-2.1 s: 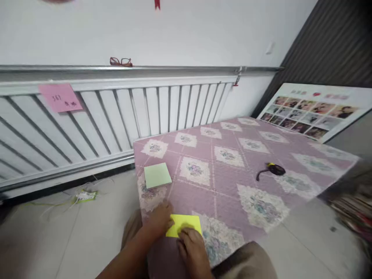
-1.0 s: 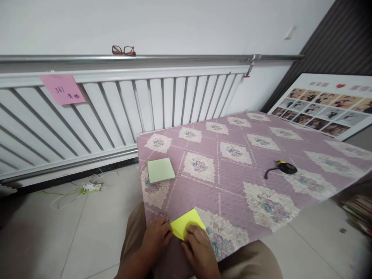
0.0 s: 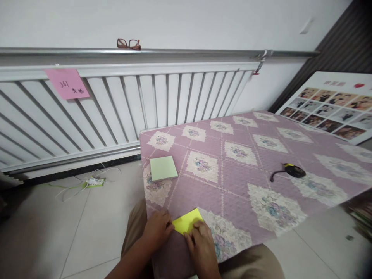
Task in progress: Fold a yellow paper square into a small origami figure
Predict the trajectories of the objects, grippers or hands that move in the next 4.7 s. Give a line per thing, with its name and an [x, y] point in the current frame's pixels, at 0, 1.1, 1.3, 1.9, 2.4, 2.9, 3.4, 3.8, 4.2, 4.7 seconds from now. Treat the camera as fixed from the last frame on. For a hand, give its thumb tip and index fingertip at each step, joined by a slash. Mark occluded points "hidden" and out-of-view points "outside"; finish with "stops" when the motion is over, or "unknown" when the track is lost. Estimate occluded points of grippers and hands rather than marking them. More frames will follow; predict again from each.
left hand: [171, 224]/[170, 227] [172, 223]/[170, 224] [173, 223]/[170, 224] [173, 223]/[170, 224] [172, 223]/[170, 224] [172, 224]/[170, 226] [169, 238]/[173, 239] [171, 230]/[171, 234] [173, 226]/[170, 229] [173, 224]/[170, 226]
right hand: [189, 233]/[189, 237] [190, 230]/[190, 232] [190, 229]/[190, 234] [190, 229]/[190, 235] [190, 229]/[190, 235] [189, 232]/[190, 235] [190, 246]/[187, 244] [189, 241]/[187, 243] [190, 233]/[189, 235] [189, 230]/[191, 238]

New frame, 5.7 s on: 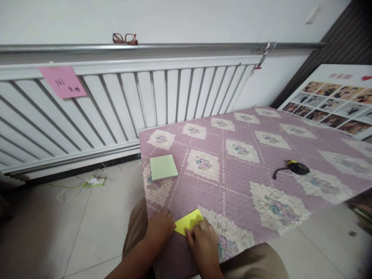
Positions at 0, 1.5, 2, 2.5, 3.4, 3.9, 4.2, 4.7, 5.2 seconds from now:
yellow paper square: [188, 222] [192, 225] [190, 222] [183, 233] [184, 232] stops
left hand: [173, 223]/[171, 223] [164, 234]/[173, 229] [173, 232]/[179, 228] [173, 208]/[177, 200] [173, 240]/[179, 241] [174, 232]/[172, 236] [176, 233]/[173, 239] [175, 233]/[171, 238] [176, 233]/[170, 233]
right hand: [190, 228]/[192, 236] [193, 255]/[186, 240] [189, 232]/[188, 236] [193, 225]/[193, 231] [195, 244]/[186, 240] [193, 242]/[191, 245] [193, 243]/[191, 245] [192, 241]/[190, 244] [191, 240]/[191, 245]

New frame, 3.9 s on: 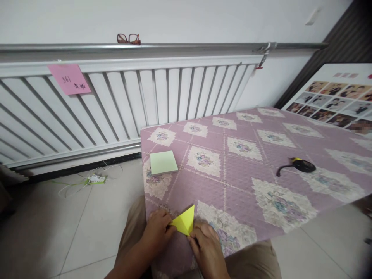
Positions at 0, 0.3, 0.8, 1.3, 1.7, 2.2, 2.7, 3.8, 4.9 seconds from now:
left hand: [172, 225]/[171, 229] [174, 226]/[172, 232] [173, 226]/[170, 231] [174, 227]/[169, 227] [175, 226]/[168, 225] [174, 227]/[168, 224] [174, 226]/[168, 223] [171, 227]/[166, 221] [175, 232]/[176, 226]
right hand: [192, 235]/[190, 238] [192, 236]/[190, 238] [191, 235]/[189, 238] [190, 233]/[190, 239] [190, 234]/[190, 238] [191, 233]/[190, 238] [191, 233]/[191, 236] [196, 246]/[184, 236] [190, 234]/[190, 240]

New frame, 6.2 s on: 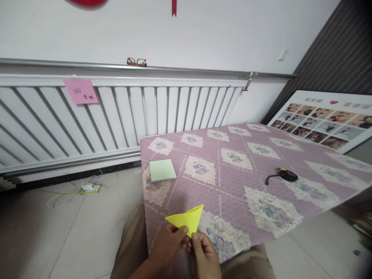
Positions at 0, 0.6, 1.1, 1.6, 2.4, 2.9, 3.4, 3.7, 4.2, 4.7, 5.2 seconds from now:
yellow paper square: [187, 221] [187, 230] [184, 231] [184, 237] [181, 244] [190, 247] [190, 247] [190, 247] [190, 248] [191, 247] [193, 243]
left hand: [189, 227]/[191, 231] [188, 236]/[190, 234] [187, 238]/[187, 239] unknown
right hand: [193, 233]/[188, 241] [198, 233]/[200, 231] [196, 236]/[195, 235] [197, 239]/[196, 250] [194, 252]/[189, 247] [191, 243]/[184, 229] [193, 242]/[184, 234] [193, 243]/[185, 234] [195, 247]/[186, 231] [200, 246]/[192, 244] [194, 238]/[194, 241]

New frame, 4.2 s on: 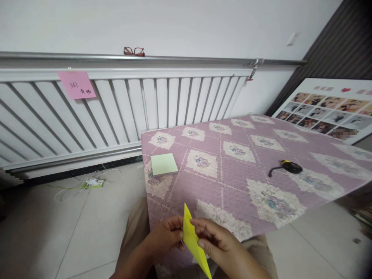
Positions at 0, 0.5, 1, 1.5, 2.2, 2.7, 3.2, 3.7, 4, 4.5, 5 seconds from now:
yellow paper square: [193, 239] [193, 238] [196, 235] [194, 234] [191, 233] [187, 232] [185, 230] [184, 230] [182, 228] [190, 225] [193, 221]
left hand: [189, 236]/[193, 230] [189, 232]/[191, 215] [188, 234]/[187, 227] [194, 246]/[190, 227] [195, 234]/[192, 218] [185, 229]/[185, 211] [181, 225]/[182, 205] [180, 224]/[182, 206] [183, 221]/[187, 212] [198, 241]/[201, 227] [187, 217]/[188, 217]
right hand: [197, 239]/[188, 223] [203, 237]/[195, 236] [196, 229]/[197, 233] [200, 237]/[194, 235] [196, 230]/[193, 208] [196, 227]/[196, 208] [197, 226]/[196, 212] [194, 228]/[189, 222] [191, 240]/[185, 231] [195, 226]/[201, 239] [210, 221]/[213, 227]

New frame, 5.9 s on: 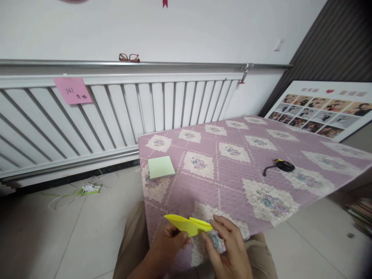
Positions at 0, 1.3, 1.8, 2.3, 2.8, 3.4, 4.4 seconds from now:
yellow paper square: [188, 225] [188, 231] [189, 227] [187, 220] [191, 239] [191, 274] [191, 241]
left hand: [189, 233]/[190, 231] [188, 239]/[190, 243] [183, 238]/[189, 229] [190, 240]/[198, 230] [185, 236]/[190, 240] [180, 251]/[191, 259] [185, 250]/[180, 241]
right hand: [207, 233]/[208, 219] [200, 241]/[197, 240] [194, 232]/[196, 242] [193, 233]/[189, 238] [190, 245]/[190, 250] [196, 264]/[187, 266] [199, 239]/[205, 250]

